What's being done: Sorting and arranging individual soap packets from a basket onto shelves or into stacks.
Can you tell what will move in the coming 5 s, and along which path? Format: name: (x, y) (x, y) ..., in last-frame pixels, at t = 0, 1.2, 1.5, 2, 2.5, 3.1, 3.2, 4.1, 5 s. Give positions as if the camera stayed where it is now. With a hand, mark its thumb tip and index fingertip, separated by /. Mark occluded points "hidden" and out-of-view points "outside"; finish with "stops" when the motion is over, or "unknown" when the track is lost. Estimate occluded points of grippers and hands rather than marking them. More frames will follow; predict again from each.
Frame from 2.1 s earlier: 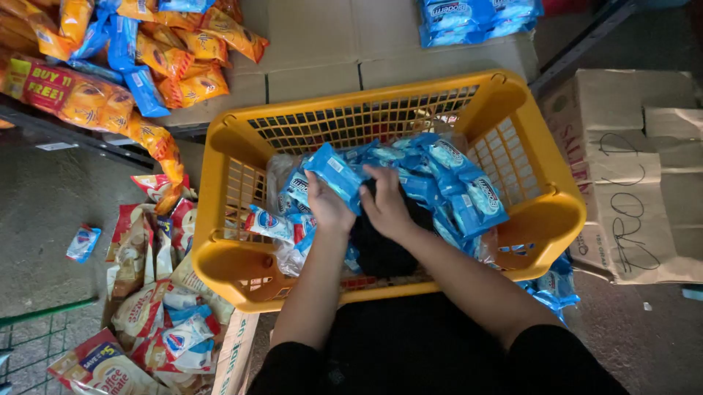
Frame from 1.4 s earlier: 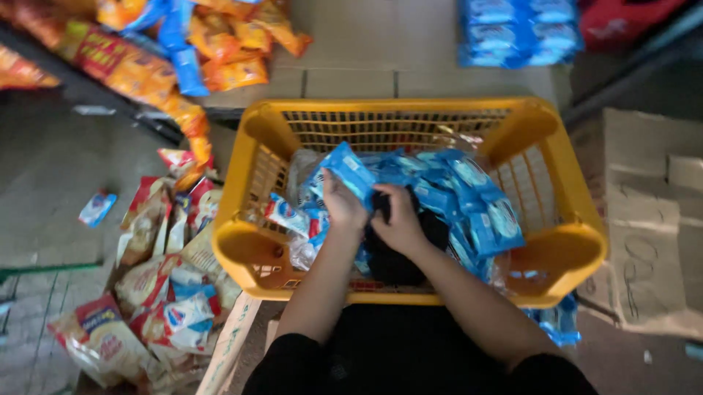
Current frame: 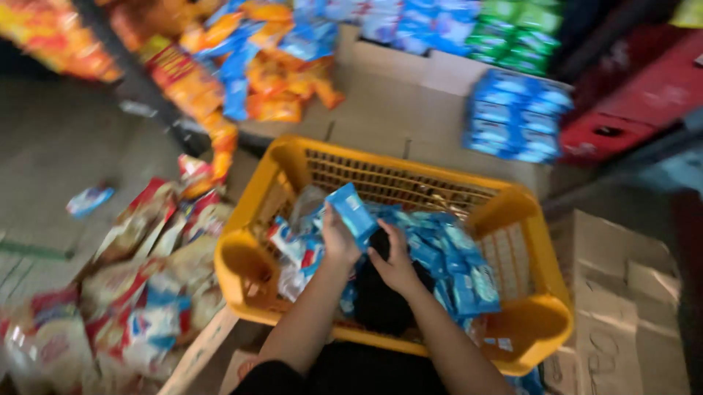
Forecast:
blue soap packet: (353, 214) (336, 233) (327, 238) (329, 233) (319, 237) (328, 234) (330, 237) (319, 241) (323, 240)
black cloth: (384, 291) (359, 308) (352, 314) (359, 310) (354, 305) (360, 305) stops
left hand: (328, 202)/(348, 193) (369, 240)/(379, 234) (363, 243)/(367, 234) (367, 246)/(371, 233) (358, 231)/(368, 222) (339, 220)/(354, 204) (342, 222)/(356, 210) (326, 226)/(351, 212) (332, 225)/(352, 211)
right hand: (369, 250)/(380, 221) (351, 256)/(354, 240) (335, 255)/(334, 241) (335, 260)/(336, 244) (323, 269)/(326, 249) (334, 254)/(335, 235) (342, 243)/(342, 229) (332, 253)/(333, 239) (331, 258)/(331, 248)

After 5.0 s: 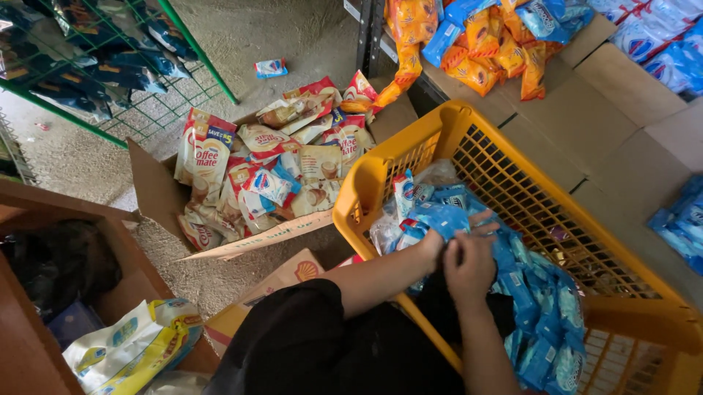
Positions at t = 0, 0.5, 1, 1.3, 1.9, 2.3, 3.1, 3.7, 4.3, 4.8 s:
left hand: (464, 214)/(492, 213) (463, 210)/(494, 216) (472, 217)/(497, 218) (476, 220)/(500, 224) (478, 228)/(501, 226) (475, 219)/(498, 219) (476, 221)/(502, 225) (473, 230)/(504, 228) (481, 225)/(506, 227) (476, 223)/(498, 222)
right hand: (451, 241)/(457, 233) (459, 240)/(467, 229) (459, 240)/(465, 227) (450, 243)/(456, 231) (457, 240)/(463, 233) (487, 234)/(498, 225) (470, 238)/(477, 231) (461, 248)/(466, 238) (480, 241)/(487, 231) (482, 239)/(489, 231)

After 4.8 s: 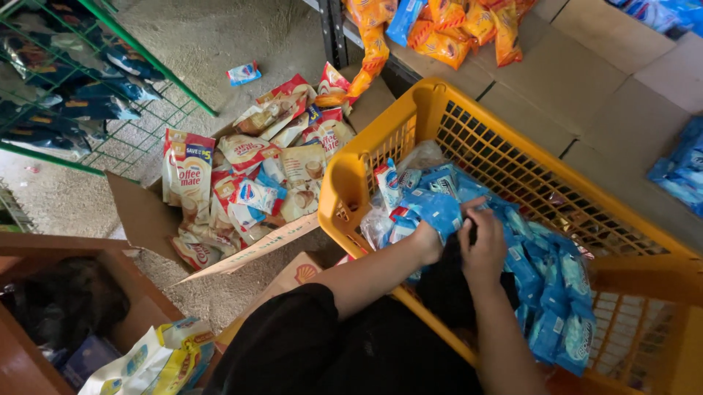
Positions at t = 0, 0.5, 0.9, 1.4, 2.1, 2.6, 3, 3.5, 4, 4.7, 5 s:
blue soap packet: (437, 211) (437, 213) (441, 213) (436, 210) (436, 210) (431, 206) (432, 207) (433, 205) (433, 206) (451, 224) (446, 228)
black cloth: (453, 283) (449, 283) (451, 284) (458, 288) (464, 285) (461, 282) (476, 277) (473, 279) (465, 280) (455, 284) (458, 282)
left hand: (458, 205)/(482, 201) (461, 210)/(482, 203) (462, 208)/(486, 206) (459, 207)/(486, 209) (450, 204)/(476, 199) (451, 202)/(480, 198) (450, 197)/(479, 196) (449, 201)/(472, 194) (453, 202)/(482, 198) (490, 227)/(501, 227) (494, 226)/(511, 227)
right hand: (465, 222)/(471, 212) (462, 221)/(469, 212) (468, 218)/(472, 209) (442, 232)/(450, 221) (427, 240)/(433, 232) (437, 230)/(440, 221) (422, 241)/(428, 233) (428, 232)/(435, 222) (439, 228)/(449, 216) (512, 231)/(516, 227) (507, 229)/(517, 221)

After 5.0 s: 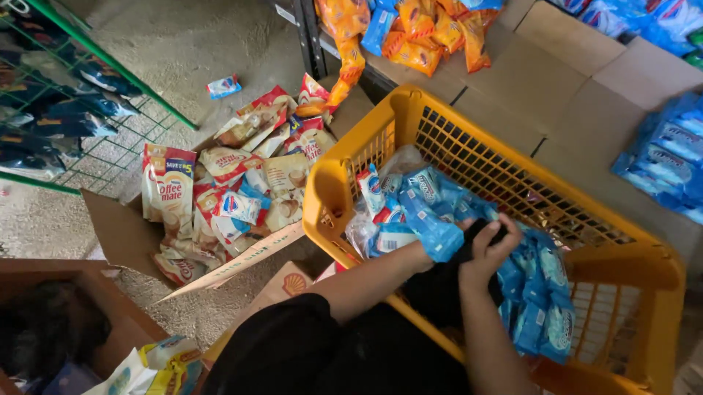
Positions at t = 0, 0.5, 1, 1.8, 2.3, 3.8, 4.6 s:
left hand: (479, 226)/(496, 225) (462, 210)/(486, 213) (464, 207)/(485, 208) (474, 228)/(480, 228) (473, 231)/(483, 226) (464, 215)/(474, 219) (467, 218)/(475, 224)
right hand: (490, 226)/(499, 218) (466, 223)/(474, 214) (470, 220)/(475, 213) (485, 214)/(492, 207) (488, 215)/(497, 208) (460, 229)/(471, 221) (485, 223)/(498, 218)

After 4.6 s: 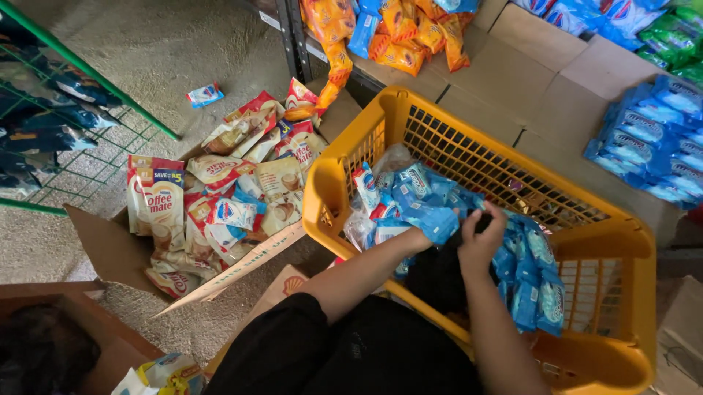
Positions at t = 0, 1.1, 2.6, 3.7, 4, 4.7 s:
blue soap packet: (433, 222) (430, 214) (428, 217) (421, 210) (423, 212) (419, 208)
left hand: (455, 209)/(462, 214) (465, 206)/(478, 211) (455, 200)/(470, 212) (438, 193)/(466, 207) (430, 191)/(461, 204) (430, 188)/(466, 204)
right hand: (474, 210)/(485, 204) (460, 212)/(474, 203) (461, 211)/(474, 203) (435, 219)/(441, 211) (458, 209)/(470, 200) (432, 217)/(438, 209)

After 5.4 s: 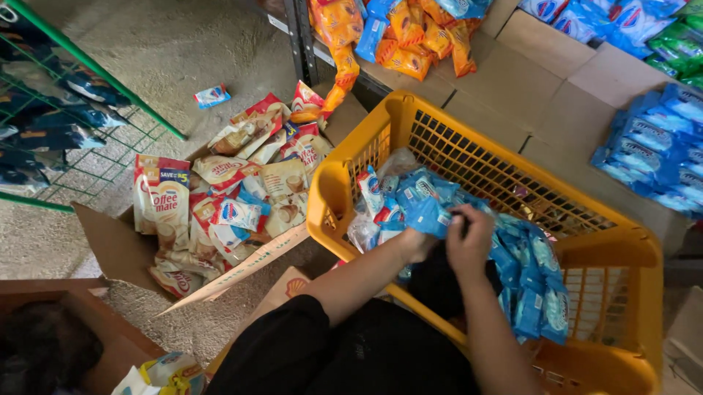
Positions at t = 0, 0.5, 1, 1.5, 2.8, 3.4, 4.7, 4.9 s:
left hand: (431, 194)/(468, 207) (432, 193)/(472, 204) (435, 197)/(467, 209) (433, 195)/(469, 204) (433, 193)/(472, 206) (433, 191)/(470, 203) (431, 194)/(454, 195) (439, 198)/(457, 199)
right hand: (451, 219)/(454, 211) (463, 217)/(467, 210) (452, 220)/(456, 210) (453, 219)/(458, 210) (469, 213)/(479, 203) (463, 215)/(467, 207) (462, 216)/(471, 205) (455, 218)/(464, 206)

